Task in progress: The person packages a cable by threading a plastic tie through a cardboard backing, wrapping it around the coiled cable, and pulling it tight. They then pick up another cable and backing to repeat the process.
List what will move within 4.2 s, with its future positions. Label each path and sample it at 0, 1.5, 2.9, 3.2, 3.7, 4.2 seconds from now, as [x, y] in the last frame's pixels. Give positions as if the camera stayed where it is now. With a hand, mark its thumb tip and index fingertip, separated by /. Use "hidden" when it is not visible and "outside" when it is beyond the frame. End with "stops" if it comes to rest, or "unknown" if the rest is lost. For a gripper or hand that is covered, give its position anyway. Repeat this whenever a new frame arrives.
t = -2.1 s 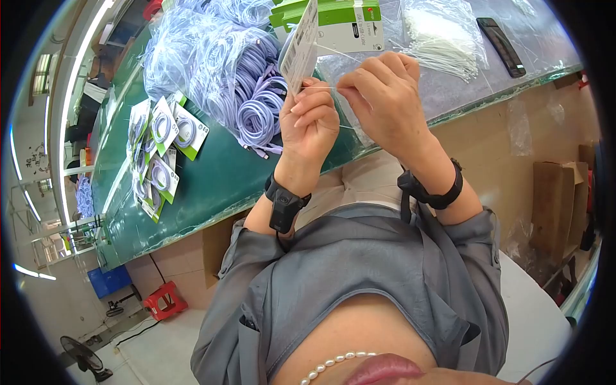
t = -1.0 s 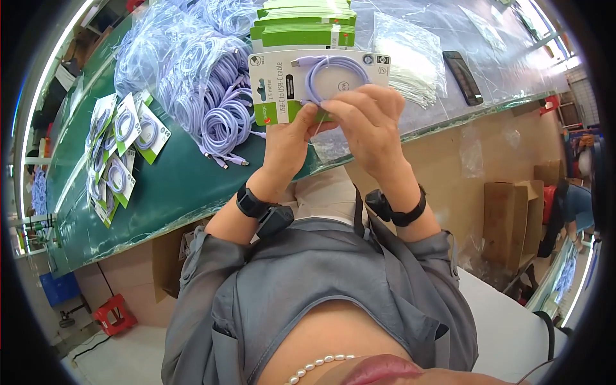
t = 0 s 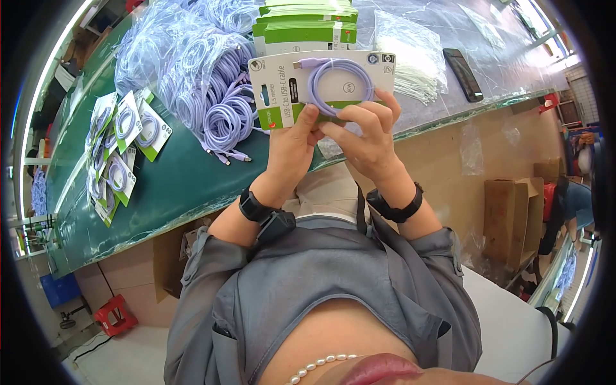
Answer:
green and white card with coiled purple cable: [321, 88] [377, 157] [380, 156] [384, 154] [349, 102] [342, 108]
white plastic zip tie: [322, 117] hidden hidden hidden [382, 130] [355, 130]
left hand: [311, 106]/[312, 89] [351, 150]/[367, 131] [350, 148]/[373, 139] [359, 146]/[377, 136] [347, 119]/[345, 101] [335, 130]/[328, 104]
right hand: [337, 130]/[330, 126] [345, 164]/[305, 162] [359, 162]/[324, 155] [358, 159]/[338, 155] [385, 132]/[393, 117] [363, 141]/[367, 135]

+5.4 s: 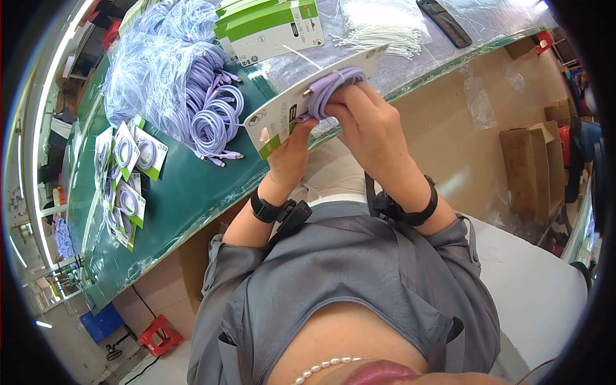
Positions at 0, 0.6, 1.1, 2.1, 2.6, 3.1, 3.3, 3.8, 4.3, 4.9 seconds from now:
green and white card with coiled purple cable: [313, 98] [326, 89] [315, 90] [313, 97] [311, 98] [312, 105] [326, 111] [333, 124] [316, 104] [307, 97]
white plastic zip tie: [322, 116] [330, 118] [326, 112] [320, 118] [327, 123] [332, 128] [335, 131] [334, 144] [317, 130] [297, 114]
left hand: [312, 115]/[300, 97] [301, 105]/[310, 83] [302, 103]/[305, 87] [319, 114]/[317, 102] [325, 117]/[318, 103] [315, 118]/[317, 105] [321, 124]/[328, 112] [324, 134]/[332, 123] [317, 121]/[316, 109] [308, 116]/[308, 105]
right hand: [334, 105]/[337, 101] [342, 107]/[338, 83] [375, 82]/[383, 56] [338, 102]/[374, 62] [339, 112]/[372, 67] [353, 108]/[366, 70] [351, 107]/[346, 78] [330, 116]/[313, 94] [342, 110]/[341, 81] [329, 112]/[341, 81]

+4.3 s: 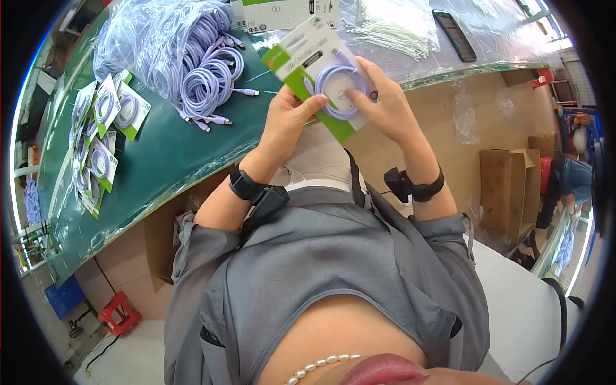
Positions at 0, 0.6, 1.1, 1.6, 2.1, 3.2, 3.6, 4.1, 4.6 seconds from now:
green and white card with coiled purple cable: [325, 79] [317, 70] [320, 69] [300, 66] [297, 62] [292, 32] [303, 42] [303, 35] [295, 27]
white plastic zip tie: [321, 105] [303, 85] [306, 85] [282, 77] [279, 74] [303, 93] [314, 102] [282, 49] [283, 50]
white plastic zip tie: hidden hidden hidden [369, 34] [359, 26] [311, 63] [310, 66] [317, 70] [323, 75]
left hand: [324, 95]/[323, 84] [315, 89]/[315, 80] [321, 99]/[318, 79] [298, 94]/[295, 77] [292, 88]/[293, 71] [289, 60]/[306, 54] [292, 65]/[309, 57] [303, 60]/[302, 43] [313, 67]/[302, 48]
right hand: [352, 89]/[354, 62] [338, 88]/[355, 62] [338, 94]/[347, 75] [379, 35]/[380, 32] [366, 28]/[368, 26] [338, 68]/[336, 64] [329, 68]/[324, 61] [363, 62]/[366, 42] [335, 86]/[331, 78]

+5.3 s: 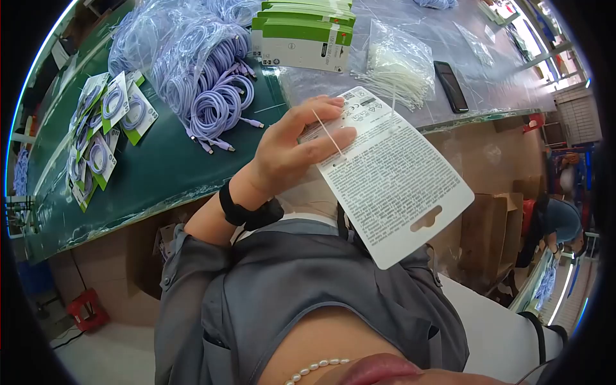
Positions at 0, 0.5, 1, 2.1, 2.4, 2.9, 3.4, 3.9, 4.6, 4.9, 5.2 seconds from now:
green and white card with coiled purple cable: [388, 173] [393, 194] [382, 133] [337, 83] [338, 85] [358, 111] [394, 186] [326, 100] [328, 100] [331, 107] [318, 101]
white plastic zip tie: [328, 134] [332, 158] [318, 105] [311, 116] [312, 118] [310, 104] [320, 161] [302, 116] [306, 115] [309, 118] [297, 107]
white plastic zip tie: hidden hidden hidden [341, 123] [341, 125] [342, 135] [339, 146] [336, 156] [329, 150] [335, 152] [325, 136]
left hand: [335, 145]/[350, 133] [343, 160]/[365, 153] [332, 141]/[338, 123] [327, 131]/[318, 106] [327, 133]/[318, 108] [326, 136]/[330, 116] [335, 160]/[348, 149] [322, 147]/[322, 117] [324, 143]/[323, 116] [325, 147]/[326, 120] [313, 134]/[314, 113]
right hand: [377, 167]/[367, 143] [399, 193]/[401, 173] [363, 161]/[369, 139] [351, 136]/[352, 129] [352, 137]/[352, 131] [351, 140]/[352, 132] [362, 153]/[366, 130] [346, 139]/[350, 116] [332, 140]/[342, 119] [327, 141]/[332, 122] [334, 133]/[340, 116]

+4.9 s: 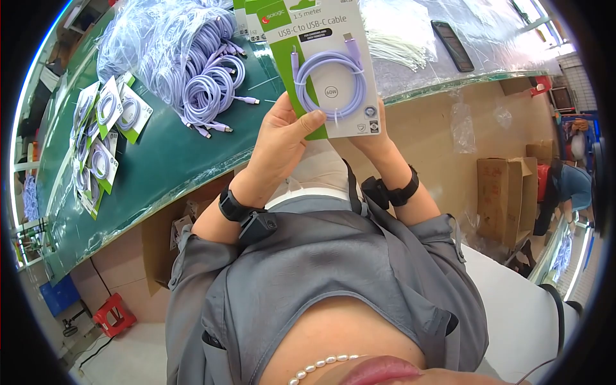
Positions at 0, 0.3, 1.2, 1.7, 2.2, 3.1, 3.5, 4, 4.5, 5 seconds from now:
green and white card with coiled purple cable: [322, 69] [309, 66] [325, 88] [331, 105] [312, 90] [293, 75] [285, 85] [96, 102] [109, 103] [108, 104]
white plastic zip tie: [300, 84] [286, 75] [303, 94] [312, 109] [292, 98] [272, 90] [262, 100] hidden hidden hidden
white plastic zip tie: [335, 117] [323, 103] [323, 123] [329, 139] [315, 127] [309, 112] [300, 125] hidden hidden hidden
coiled purple USB cable: [207, 95] [207, 95] [207, 95] [207, 95] [207, 95] [207, 95] [207, 95] [207, 95] [206, 93] [230, 69]
left hand: [321, 112]/[319, 83] [307, 101]/[307, 79] [315, 120]/[309, 102] [322, 135]/[318, 114] [306, 121]/[306, 100] [289, 110]/[290, 87] [278, 121]/[280, 97] [104, 122]/[107, 115] [89, 105]/[96, 96] [187, 64]/[201, 60]
right hand: [325, 108]/[328, 86] [332, 98]/[336, 79] [317, 86]/[320, 76] [320, 92]/[315, 87] [348, 88]/[335, 65] [321, 117]/[312, 100] [306, 120]/[300, 111] [289, 85]/[289, 83] [228, 83]/[232, 79] [241, 51]/[249, 49]

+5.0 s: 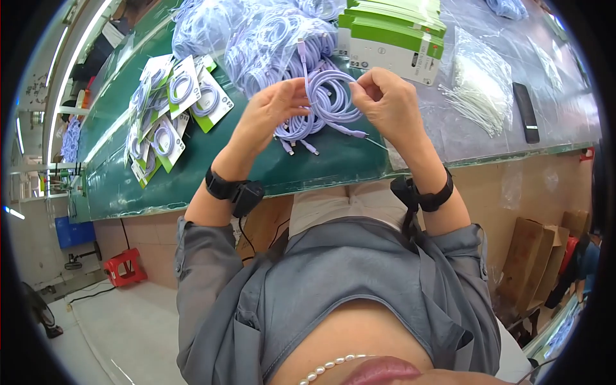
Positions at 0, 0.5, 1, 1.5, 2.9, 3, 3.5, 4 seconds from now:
coiled purple USB cable: [333, 96] [400, 93] [413, 111] [414, 130] [413, 130] [413, 130] [409, 133] [406, 124]
left hand: [294, 82]/[307, 81] [390, 81]/[400, 83] [394, 102]/[407, 105] [411, 132]/[409, 126] [401, 125]/[411, 128] [399, 124]/[410, 130] [403, 127]/[399, 141] [401, 121]/[398, 137]
right hand: [353, 88]/[362, 88] [407, 131]/[407, 117] [440, 123]/[424, 110] [442, 140]/[426, 130] [438, 135]/[433, 116] [437, 136]/[433, 116] [437, 135]/[419, 126] [433, 122]/[412, 115]

